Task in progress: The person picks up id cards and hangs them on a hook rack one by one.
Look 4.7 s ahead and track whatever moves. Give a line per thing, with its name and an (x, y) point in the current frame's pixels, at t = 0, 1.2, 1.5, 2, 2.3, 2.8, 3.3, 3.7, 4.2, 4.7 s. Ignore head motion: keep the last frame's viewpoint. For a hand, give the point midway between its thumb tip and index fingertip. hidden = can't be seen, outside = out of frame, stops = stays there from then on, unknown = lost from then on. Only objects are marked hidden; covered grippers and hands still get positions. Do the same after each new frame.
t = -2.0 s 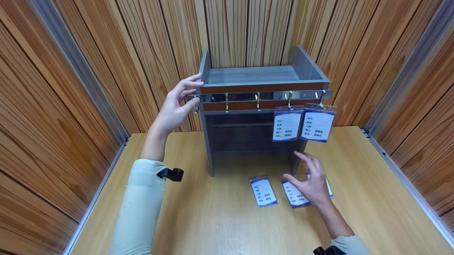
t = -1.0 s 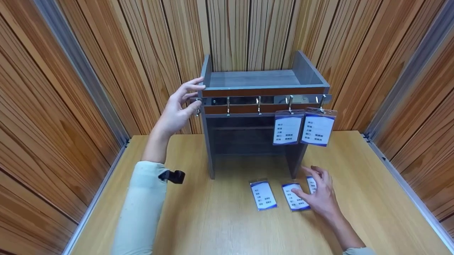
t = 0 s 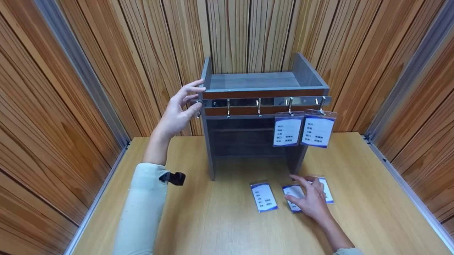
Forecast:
blue and white ID card: (295, 198) (294, 198) (293, 197) (293, 196) (293, 197) (294, 198) (295, 198) (292, 193) (288, 190) (283, 188)
right hand: (291, 186) (289, 193) (290, 193) (290, 195) (290, 194) (290, 194) (291, 194) (290, 192) (286, 192) (281, 190)

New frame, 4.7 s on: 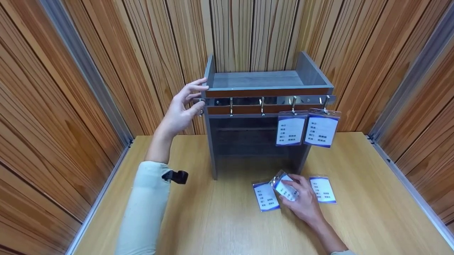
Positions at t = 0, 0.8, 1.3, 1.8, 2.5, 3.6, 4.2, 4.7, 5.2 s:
blue and white ID card: (286, 188) (276, 182) (271, 178) (269, 173) (266, 165) (270, 145) (267, 133) stops
right hand: (284, 190) (275, 185) (269, 181) (267, 175) (264, 166) (267, 143) (265, 131) (264, 126) (264, 126)

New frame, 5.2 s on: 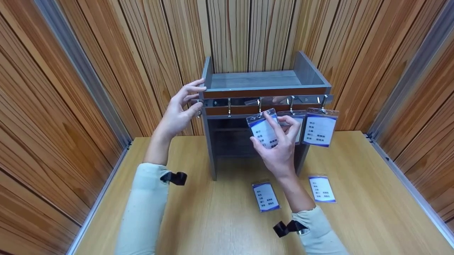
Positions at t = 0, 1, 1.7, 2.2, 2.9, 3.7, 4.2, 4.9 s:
right hand: (262, 126) (260, 126) (261, 130) (266, 135) (272, 147) (278, 162) (283, 169) (296, 177)

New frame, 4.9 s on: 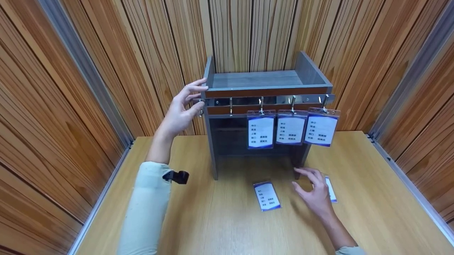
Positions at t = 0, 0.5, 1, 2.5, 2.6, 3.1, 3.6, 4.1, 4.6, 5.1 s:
blue and white ID card: (323, 188) (323, 188) (323, 188) (323, 188) (323, 188) (322, 189) (322, 188) (322, 184) (318, 185) (309, 188)
right hand: (298, 177) (310, 179) (315, 177) (318, 183) (318, 183) (319, 185) (318, 185) (320, 182) (315, 185) (306, 189)

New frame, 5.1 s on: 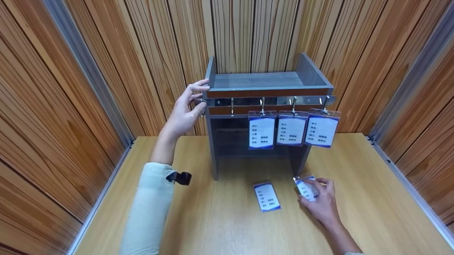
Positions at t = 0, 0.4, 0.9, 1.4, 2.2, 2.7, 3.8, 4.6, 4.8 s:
blue and white ID card: (309, 188) (300, 188) (293, 187) (285, 185) (272, 181) (265, 179) (244, 172) (240, 162) (239, 156)
right hand: (306, 190) (297, 192) (290, 191) (282, 189) (268, 186) (261, 185) (240, 177) (237, 163) (237, 156)

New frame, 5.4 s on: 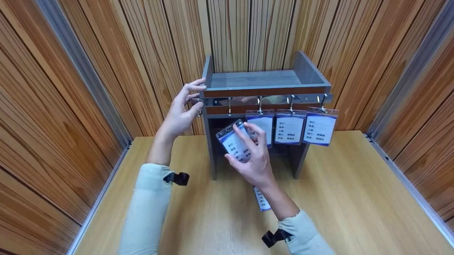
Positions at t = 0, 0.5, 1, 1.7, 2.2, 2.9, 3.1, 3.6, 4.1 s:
blue and white ID card: (236, 141) (235, 134) (235, 130) stops
right hand: (233, 142) (233, 134) (232, 129) (232, 127) stops

